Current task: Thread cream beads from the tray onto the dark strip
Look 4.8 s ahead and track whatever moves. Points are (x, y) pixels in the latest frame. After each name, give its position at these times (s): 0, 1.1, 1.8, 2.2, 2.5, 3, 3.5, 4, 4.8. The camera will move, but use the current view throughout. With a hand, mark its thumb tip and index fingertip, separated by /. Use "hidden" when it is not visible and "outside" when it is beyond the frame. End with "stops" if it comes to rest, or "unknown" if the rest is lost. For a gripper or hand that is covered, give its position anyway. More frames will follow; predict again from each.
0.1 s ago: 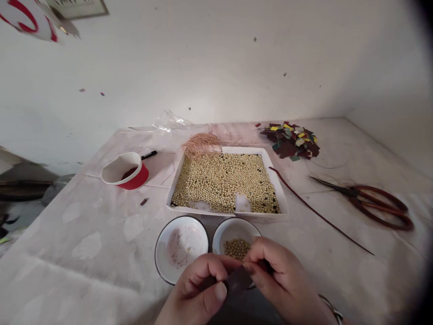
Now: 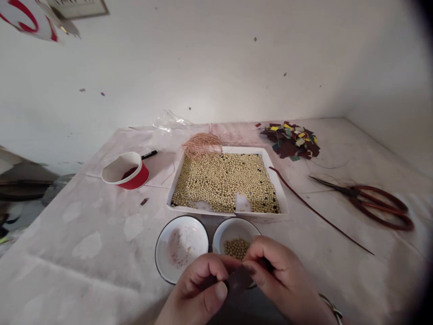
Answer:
dark brown rectangular strip: (237, 281) (235, 283) (235, 282) (237, 283) (238, 283) (233, 279) (233, 279) (237, 291) (238, 291)
right hand: (243, 260)/(250, 275) (248, 257)/(240, 263) (247, 260)/(241, 262) (249, 258)/(249, 268) (256, 252)/(258, 264) (250, 253)/(247, 260) (245, 265)/(238, 256) (247, 259)/(250, 279) (247, 265)/(244, 276)

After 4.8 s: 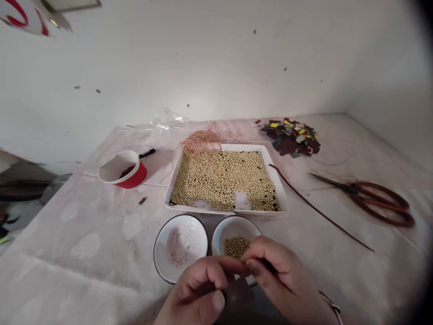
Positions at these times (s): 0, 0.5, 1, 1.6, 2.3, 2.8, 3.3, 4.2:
dark brown rectangular strip: (237, 292) (235, 287) (236, 287) (234, 283) (237, 290) (233, 278) (233, 277) (237, 277)
left hand: (219, 297)/(229, 297) (217, 293)/(225, 293) (219, 292)/(226, 290) (216, 290)/(224, 291) (221, 295)/(229, 298) (218, 282)/(222, 288) (218, 282)/(222, 285) (223, 281)/(227, 287)
right hand: (246, 264)/(244, 276) (243, 265)/(244, 270) (251, 261)/(244, 270) (242, 270)/(233, 264) (250, 255)/(254, 272) (259, 250)/(263, 247) (259, 232)/(253, 236) (256, 282)/(254, 290)

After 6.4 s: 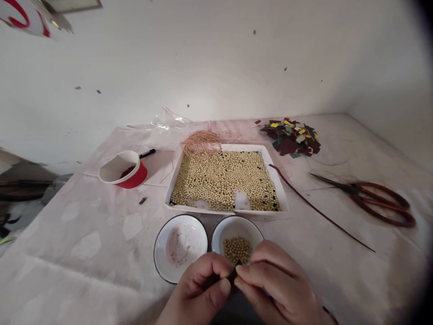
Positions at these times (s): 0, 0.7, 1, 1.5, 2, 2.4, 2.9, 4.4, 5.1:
right hand: (243, 279)/(239, 282) (242, 273)/(239, 278) (242, 280)/(236, 280) (242, 273)/(233, 271) (242, 280)/(246, 291) (243, 274)/(247, 286) (240, 278)/(242, 288) (242, 260)/(240, 268) (255, 212)/(255, 198)

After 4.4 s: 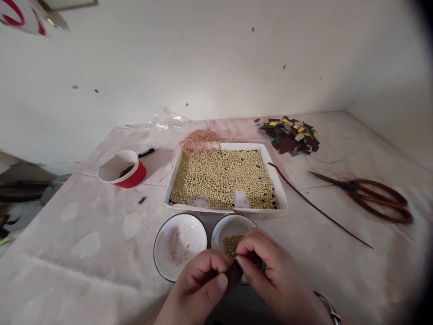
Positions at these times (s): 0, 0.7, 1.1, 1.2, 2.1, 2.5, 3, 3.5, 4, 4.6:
right hand: (242, 258)/(240, 266) (254, 210)/(254, 196) (255, 212)/(253, 208) (256, 213)/(253, 211) (262, 211)/(261, 211) (259, 211)/(257, 210) (256, 213)/(258, 195) (259, 214)/(259, 212) (259, 214)/(260, 215) (257, 213)/(252, 207)

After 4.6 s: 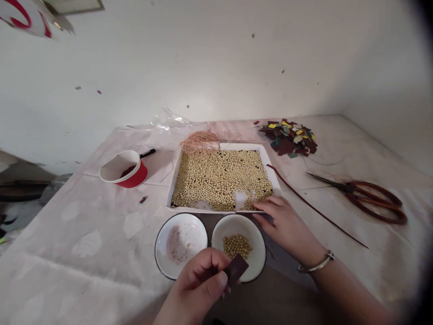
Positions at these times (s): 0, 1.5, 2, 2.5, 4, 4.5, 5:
right hand: (256, 212)/(251, 207) (257, 213)/(255, 202) (257, 213)/(257, 200) (256, 212)/(257, 199) (262, 207)/(260, 194) (271, 209)/(262, 197) (270, 211)/(260, 200)

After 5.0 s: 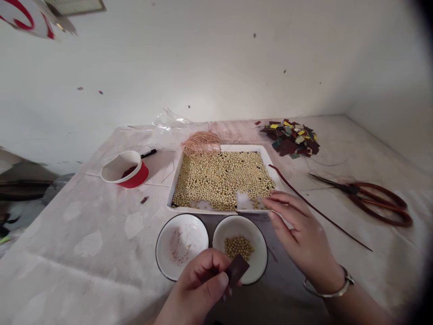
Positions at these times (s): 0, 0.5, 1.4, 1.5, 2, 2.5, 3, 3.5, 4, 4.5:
cream bead: (269, 212) (236, 266) (237, 268) (237, 268) (237, 269) (236, 275) (237, 267) hidden hidden hidden
left hand: (226, 275)/(228, 281) (229, 269)/(227, 280) (235, 273)/(231, 282) stops
right hand: (272, 212)/(262, 201) (250, 279)/(232, 282) (241, 274)/(235, 284) (242, 273)/(237, 281) (243, 273)/(239, 276) (244, 275)/(238, 276) (243, 267)/(238, 270) (241, 267)/(237, 275) (240, 265)/(243, 276) (240, 263)/(244, 273)

